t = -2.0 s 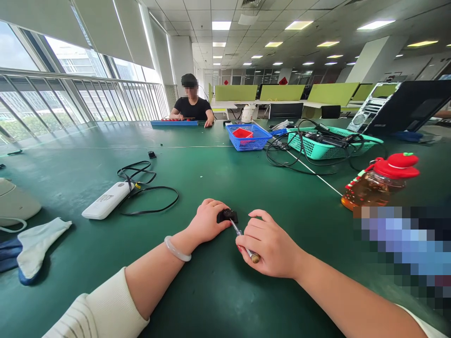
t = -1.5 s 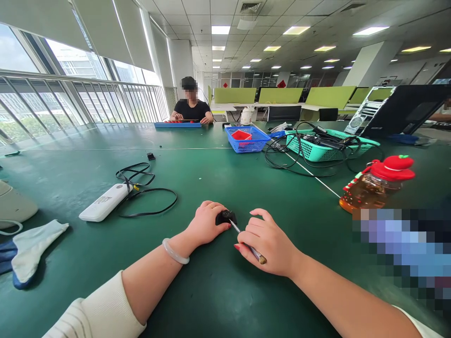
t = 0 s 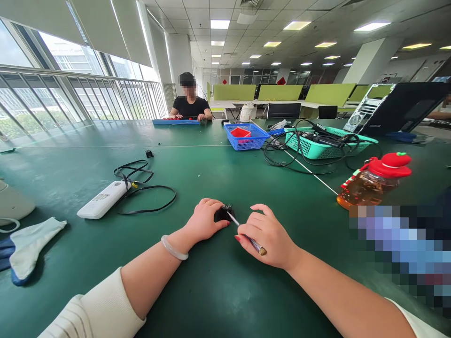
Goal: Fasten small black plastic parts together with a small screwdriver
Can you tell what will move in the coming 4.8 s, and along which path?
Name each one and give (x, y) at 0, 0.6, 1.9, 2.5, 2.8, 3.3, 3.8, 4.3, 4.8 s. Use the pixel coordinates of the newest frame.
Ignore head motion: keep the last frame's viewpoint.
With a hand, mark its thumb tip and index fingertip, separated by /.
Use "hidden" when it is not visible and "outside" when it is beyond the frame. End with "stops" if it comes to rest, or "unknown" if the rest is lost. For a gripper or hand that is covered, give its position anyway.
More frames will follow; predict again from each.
small screwdriver: (247, 235) (256, 205) (247, 226) (253, 217) (253, 217) (253, 217) (251, 211) (250, 208) (259, 214)
small black plastic insert with metal pins: (228, 208) (232, 202) (232, 202) (232, 202) (232, 202) (232, 202) (232, 202) (232, 202) (235, 222)
left hand: (228, 223)/(227, 210) (228, 222)/(226, 207) (229, 225)/(227, 210) (228, 223)/(227, 212) (229, 221)/(227, 212) (225, 210)/(231, 199) (216, 206)/(219, 203) (222, 212)/(227, 207) (231, 227)/(235, 212)
right hand: (241, 233)/(243, 239) (251, 211)/(248, 206) (243, 223)/(240, 232) (249, 214)/(245, 221) (249, 214)/(244, 220) (250, 214)/(245, 220) (248, 210)/(242, 209) (246, 210)/(240, 208) (259, 212)/(251, 218)

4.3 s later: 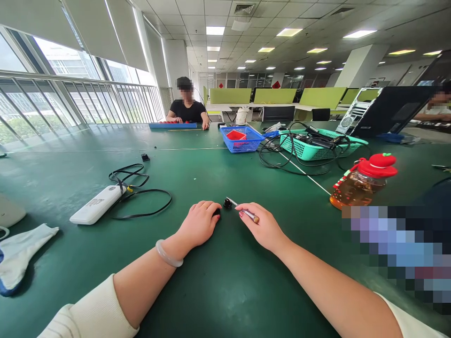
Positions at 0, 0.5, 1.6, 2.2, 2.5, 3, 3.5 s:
small screwdriver: (245, 210) (253, 216) stops
black plastic housing: (216, 212) (216, 214) (135, 258) (93, 254) stops
small black plastic insert with metal pins: (228, 204) (231, 224) (148, 255) (101, 243) stops
left hand: (218, 214)/(222, 210) (226, 229)/(231, 214) (145, 259)/(153, 251) (91, 243)/(90, 236) (98, 246)/(104, 239) (91, 247)/(93, 233) (82, 250)/(90, 239)
right hand: (241, 212)/(235, 211) (253, 214)/(245, 220) (250, 214)/(243, 219) stops

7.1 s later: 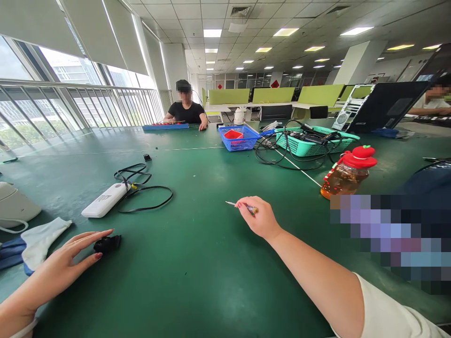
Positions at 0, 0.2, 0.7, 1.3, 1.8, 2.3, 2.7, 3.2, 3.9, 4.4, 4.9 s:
small screwdriver: (243, 207) (243, 206) (239, 206) (238, 210) (239, 219) (232, 226) (234, 223) (235, 222) (235, 220) (237, 214) (236, 220)
black plastic housing: (106, 245) (107, 242) (213, 216) (219, 205) stops
small black plastic insert with metal pins: (116, 241) (117, 240) (220, 218) (226, 206) (224, 204) stops
left hand: (101, 245)/(112, 231) (109, 242)/(113, 233) (216, 221)/(217, 212) (222, 211)/(223, 196) (223, 210)/(220, 200) stops
right hand: (240, 204)/(236, 209) (240, 204)/(236, 210) (235, 206)/(232, 209) (232, 212)/(232, 214) (231, 217)/(235, 223) (226, 229)/(229, 232) (228, 222)/(229, 227) (228, 221)/(229, 226) (229, 218)/(230, 224) (231, 213)/(233, 220) (229, 219)/(231, 224)

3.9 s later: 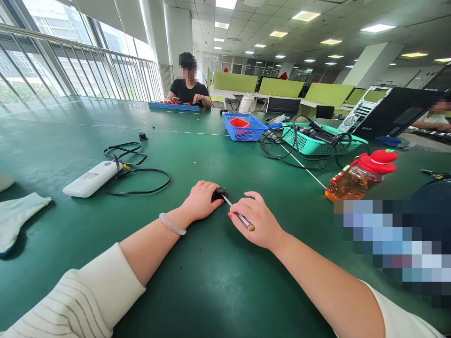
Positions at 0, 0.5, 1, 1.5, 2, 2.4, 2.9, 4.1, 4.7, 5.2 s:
small screwdriver: (240, 214) (244, 209) (241, 214) (239, 214) (243, 207) (254, 197) (253, 198) (252, 198) (252, 190) (251, 191)
small black plastic insert with metal pins: (223, 192) (223, 190) (225, 193) (224, 192) (229, 188) (233, 185) stops
left hand: (222, 200)/(220, 191) (222, 200)/(220, 191) (221, 200)/(221, 192) (221, 200)/(221, 191) (224, 203)/(224, 194) (224, 206)/(228, 195) (226, 207)/(228, 195) (224, 196)/(228, 185) (217, 192)/(221, 191) (220, 196)/(222, 192)
right hand: (233, 212)/(233, 218) (237, 206)/(238, 215) (233, 212)/(235, 219) (233, 212)/(233, 219) (235, 207)/(237, 212) (247, 192)/(246, 199) (248, 194)/(245, 204) (247, 197)/(243, 202) (248, 192)/(243, 190) (247, 191)/(243, 190)

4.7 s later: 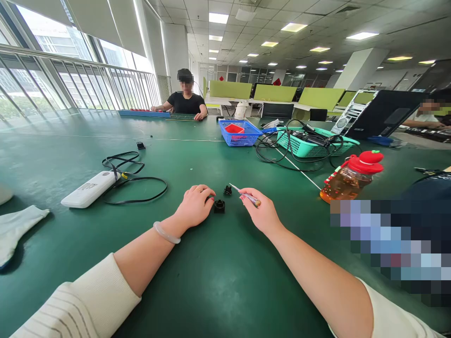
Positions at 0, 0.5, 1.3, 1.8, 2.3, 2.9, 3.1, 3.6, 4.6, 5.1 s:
black plastic housing: (219, 207) (213, 200) (212, 205) (213, 203) (193, 225) (66, 233) (67, 232) (72, 234) (76, 237) (79, 235)
small black plastic insert with metal pins: (228, 191) (228, 191) (221, 203) (221, 208) (201, 235) (86, 227) (85, 230) (86, 230) (88, 234) (89, 233)
left hand: (213, 199)/(217, 197) (216, 203)/(218, 198) (220, 209)/(223, 198) (224, 215)/(226, 207) (201, 237)/(205, 234) (84, 228)/(90, 220) (75, 227)/(74, 214) (70, 229)/(78, 221) (88, 235)/(89, 224) unknown
right hand: (242, 197)/(238, 195) (242, 197)/(238, 195) (247, 192)/(242, 200) (252, 191)/(246, 202) (251, 191)/(245, 203) (248, 194)/(243, 204) (247, 195)/(242, 205) (245, 196)/(241, 206) stops

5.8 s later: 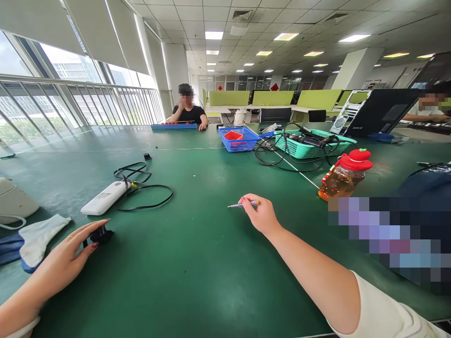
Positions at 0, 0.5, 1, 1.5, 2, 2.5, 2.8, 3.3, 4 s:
small screwdriver: (245, 204) (245, 205) (244, 205) (244, 204) (243, 203) (247, 208) (238, 219) stops
black plastic housing: (101, 237) (106, 237) (108, 234) (110, 239) (191, 232) (223, 206) (221, 205) stops
small black plastic insert with metal pins: (109, 235) (113, 235) (115, 230) (119, 236) (200, 232) (228, 206) (227, 205) stops
left hand: (98, 240)/(106, 221) (100, 239)/(100, 220) (102, 240)/(112, 224) (110, 241)/(120, 226) (194, 239)/(199, 225) (224, 208)/(228, 200) (223, 209)/(225, 197) stops
right hand: (243, 198)/(240, 207) (243, 198)/(240, 208) (243, 198)/(240, 208) (242, 199)/(240, 208) (241, 199)/(237, 205) (241, 205)/(242, 213) (230, 217)/(233, 223) stops

